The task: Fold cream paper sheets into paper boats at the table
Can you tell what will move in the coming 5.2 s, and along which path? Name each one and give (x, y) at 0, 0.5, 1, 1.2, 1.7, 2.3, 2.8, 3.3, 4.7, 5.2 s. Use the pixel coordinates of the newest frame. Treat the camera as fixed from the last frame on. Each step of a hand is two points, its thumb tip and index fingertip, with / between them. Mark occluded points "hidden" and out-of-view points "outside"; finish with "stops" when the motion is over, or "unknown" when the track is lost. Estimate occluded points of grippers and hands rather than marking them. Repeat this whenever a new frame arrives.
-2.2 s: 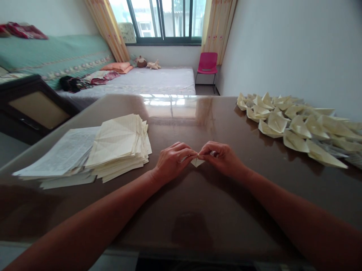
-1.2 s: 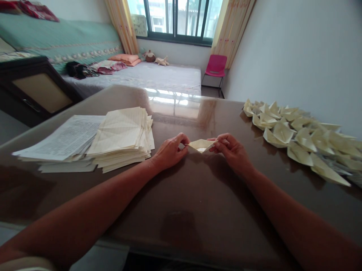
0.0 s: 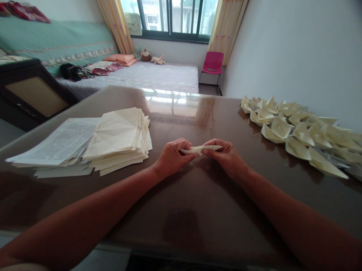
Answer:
cream paper boat: (199, 150) (201, 148) (198, 148) (199, 148) (202, 146) (198, 154) (200, 149) (200, 152) (202, 160) (201, 163)
left hand: (199, 155)/(189, 155) (196, 155)/(193, 160) (199, 158)/(192, 163) (199, 157)/(193, 162) (201, 157)/(194, 164) (199, 158)/(193, 165) (197, 157)/(191, 162) (195, 157)/(189, 163) (198, 166)/(200, 167) (198, 160)/(198, 159)
right hand: (203, 151)/(204, 150) (201, 156)/(202, 150) (204, 152)/(204, 156) (207, 146)/(210, 155) (204, 153)/(201, 156) (205, 148)/(207, 157) (209, 145)/(210, 151) (205, 153)/(205, 150) (205, 160)/(204, 160) (202, 160)/(201, 160)

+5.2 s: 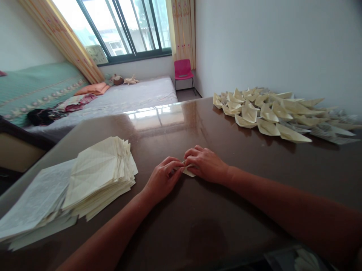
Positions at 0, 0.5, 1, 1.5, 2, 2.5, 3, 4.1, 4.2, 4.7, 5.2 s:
cream paper boat: (188, 171) (189, 165) (189, 170) (188, 171) (190, 172) (189, 162) (271, 120) hidden hidden hidden hidden
left hand: (183, 170)/(185, 169) (186, 174)/(185, 166) (186, 176)/(186, 170) (187, 174)/(187, 172) (187, 175)/(189, 171) (184, 170)/(183, 149) (183, 169)/(186, 155) (184, 172)/(190, 167) (185, 172)/(191, 168) (105, 186)/(106, 162) (105, 185)/(110, 173)
right hand: (188, 168)/(188, 168) (189, 163)/(187, 159) (193, 172)/(192, 170) (191, 170)/(190, 170) (194, 170)/(191, 168) (194, 162)/(195, 161) (266, 120)/(266, 119) (203, 163)/(200, 158) (193, 168)/(188, 160) (193, 162)/(186, 157) (194, 162)/(187, 158)

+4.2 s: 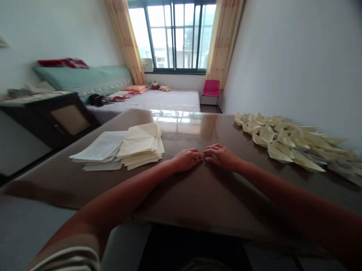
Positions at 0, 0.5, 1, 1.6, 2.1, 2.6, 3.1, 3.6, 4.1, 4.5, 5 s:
cream lined paper sheet: (139, 139) (139, 139) (141, 140) (142, 140) (148, 130) (198, 157) (197, 151) stops
left hand: (200, 161)/(205, 161) (147, 150)/(147, 137) (147, 149)/(147, 145) (147, 152)/(147, 143) (152, 135)/(153, 131) (204, 171)/(204, 161) (191, 153)/(189, 142) (187, 155)/(190, 153) (185, 155)/(188, 153) (187, 153)/(190, 149) (198, 168)/(202, 161)
right hand: (207, 161)/(203, 155) (207, 157)/(202, 153) (208, 157)/(202, 154) (208, 158)/(202, 153) (208, 158)/(201, 152) (211, 164)/(205, 165) (204, 152)/(208, 156) (207, 155)/(202, 153) (207, 154)/(202, 151) (207, 154)/(202, 151) (207, 151)/(205, 149)

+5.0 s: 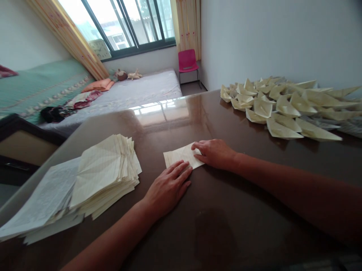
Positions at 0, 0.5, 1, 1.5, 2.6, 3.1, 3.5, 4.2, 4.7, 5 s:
left hand: (189, 184)/(193, 169) (184, 181)/(186, 172) (180, 178)/(181, 173) (179, 177)/(180, 170) (179, 174)/(172, 154) (179, 176)/(179, 168) (170, 170)/(175, 164) (175, 174)/(179, 168) (178, 179)/(186, 174) (171, 179)/(183, 177)
right hand: (196, 154)/(193, 150) (198, 169)/(196, 171) (196, 173)/(190, 176) (207, 169)/(208, 172) (190, 175)/(186, 150) (193, 172)/(191, 159) (196, 161)/(195, 161) (197, 172)/(189, 169) (201, 174)/(195, 180) (192, 159)/(189, 157)

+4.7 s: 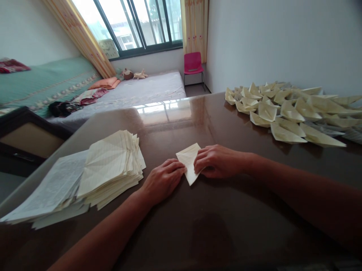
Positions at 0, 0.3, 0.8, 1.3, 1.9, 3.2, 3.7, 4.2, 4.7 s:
left hand: (182, 175)/(189, 171) (175, 175)/(186, 174) (174, 176)/(185, 172) (175, 176)/(185, 173) (175, 175)/(183, 172) (189, 183)/(192, 163) stops
right hand: (204, 172)/(198, 177) (196, 157)/(193, 155) (194, 151)/(190, 148) (190, 150)/(189, 151) (190, 148)/(189, 149) (189, 149)/(189, 149) (189, 148)/(189, 149) (189, 148)/(189, 149) (188, 149)/(185, 144)

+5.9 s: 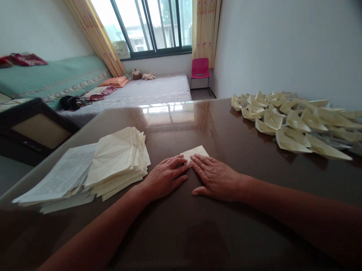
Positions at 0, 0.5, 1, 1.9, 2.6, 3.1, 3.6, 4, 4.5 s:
cream lined paper sheet: (194, 156) (194, 156) (194, 155) (196, 159) (195, 154) (189, 150) (191, 155) (190, 152) (196, 159)
left hand: (186, 178)/(191, 166) (187, 176)/(191, 167) (185, 174)/(191, 167) (184, 168)/(189, 163) (185, 170)/(188, 163) (188, 172)/(187, 167) (182, 164)/(182, 166) (178, 161)/(181, 155) (185, 170)/(190, 165)
right hand: (192, 196)/(190, 163) (191, 187)/(190, 163) (192, 185)/(188, 162) (195, 173)/(194, 164) (201, 162)/(201, 162) (194, 170)/(193, 170) (198, 149)/(194, 148) (198, 152)/(193, 146) (203, 158)/(197, 150)

